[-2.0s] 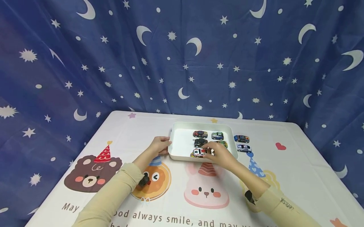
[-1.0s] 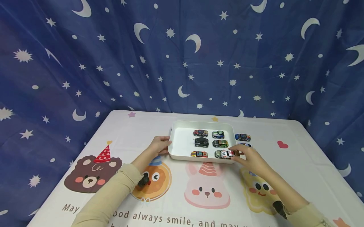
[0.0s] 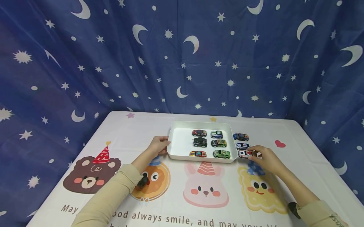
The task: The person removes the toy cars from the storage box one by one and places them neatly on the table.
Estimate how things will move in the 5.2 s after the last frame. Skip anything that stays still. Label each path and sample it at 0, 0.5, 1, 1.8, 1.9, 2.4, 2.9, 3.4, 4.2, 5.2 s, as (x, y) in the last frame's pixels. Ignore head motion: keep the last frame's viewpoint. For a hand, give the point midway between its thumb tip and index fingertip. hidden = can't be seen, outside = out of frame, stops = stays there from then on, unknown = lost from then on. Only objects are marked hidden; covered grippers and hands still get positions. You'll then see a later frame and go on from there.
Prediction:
right hand: (247, 154) (244, 157) (244, 157) (243, 149) (242, 148) (236, 141) (226, 134) (216, 130) (202, 129) (196, 134)

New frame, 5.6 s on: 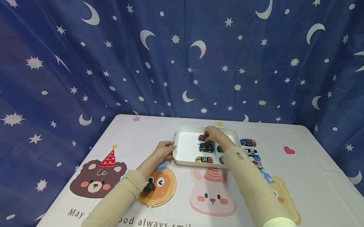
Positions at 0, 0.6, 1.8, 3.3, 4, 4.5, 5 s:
red and dark blue toy car: (205, 137) (207, 134) (217, 135) (248, 139) (263, 140) (269, 142) (268, 143)
right hand: (204, 138) (204, 136) (214, 136) (244, 140) (259, 141) (265, 143) (266, 144)

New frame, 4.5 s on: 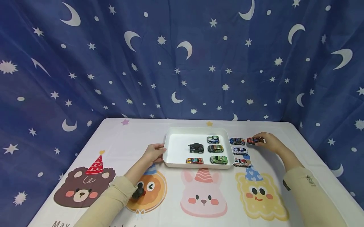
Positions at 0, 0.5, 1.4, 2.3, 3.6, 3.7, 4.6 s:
right hand: (254, 141) (255, 142) (254, 142) (251, 140) (233, 141) (231, 140) (205, 141)

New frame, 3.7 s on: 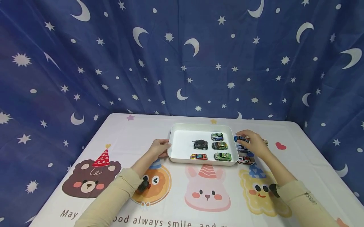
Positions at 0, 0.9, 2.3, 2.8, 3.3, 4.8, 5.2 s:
dark green toy tank: (200, 145) (200, 145) (200, 144) (200, 144) (200, 144) (205, 145) (212, 148)
right hand: (236, 138) (210, 138) (198, 145) (198, 145) (199, 145) (203, 146) (210, 149)

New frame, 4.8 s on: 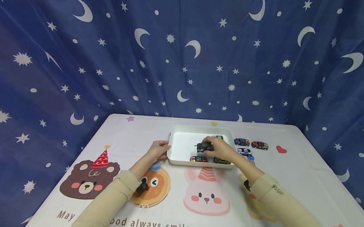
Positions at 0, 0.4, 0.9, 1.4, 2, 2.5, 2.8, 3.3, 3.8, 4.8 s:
dark green toy tank: (205, 147) (212, 151) (227, 153) (237, 153) (254, 154) (261, 152) (261, 154) stops
right hand: (203, 148) (209, 152) (226, 153) (236, 154) (254, 155) (260, 153) stops

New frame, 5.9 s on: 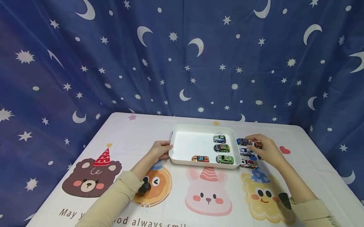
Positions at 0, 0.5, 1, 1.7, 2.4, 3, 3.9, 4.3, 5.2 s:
orange toy car: (200, 159) (200, 159) (200, 159) (200, 159) (200, 159) (200, 158) (202, 155) (207, 151) (217, 150)
right hand: (246, 143) (231, 144) (214, 145) (202, 152) (202, 157) (203, 160) (204, 156) (207, 150) (217, 150)

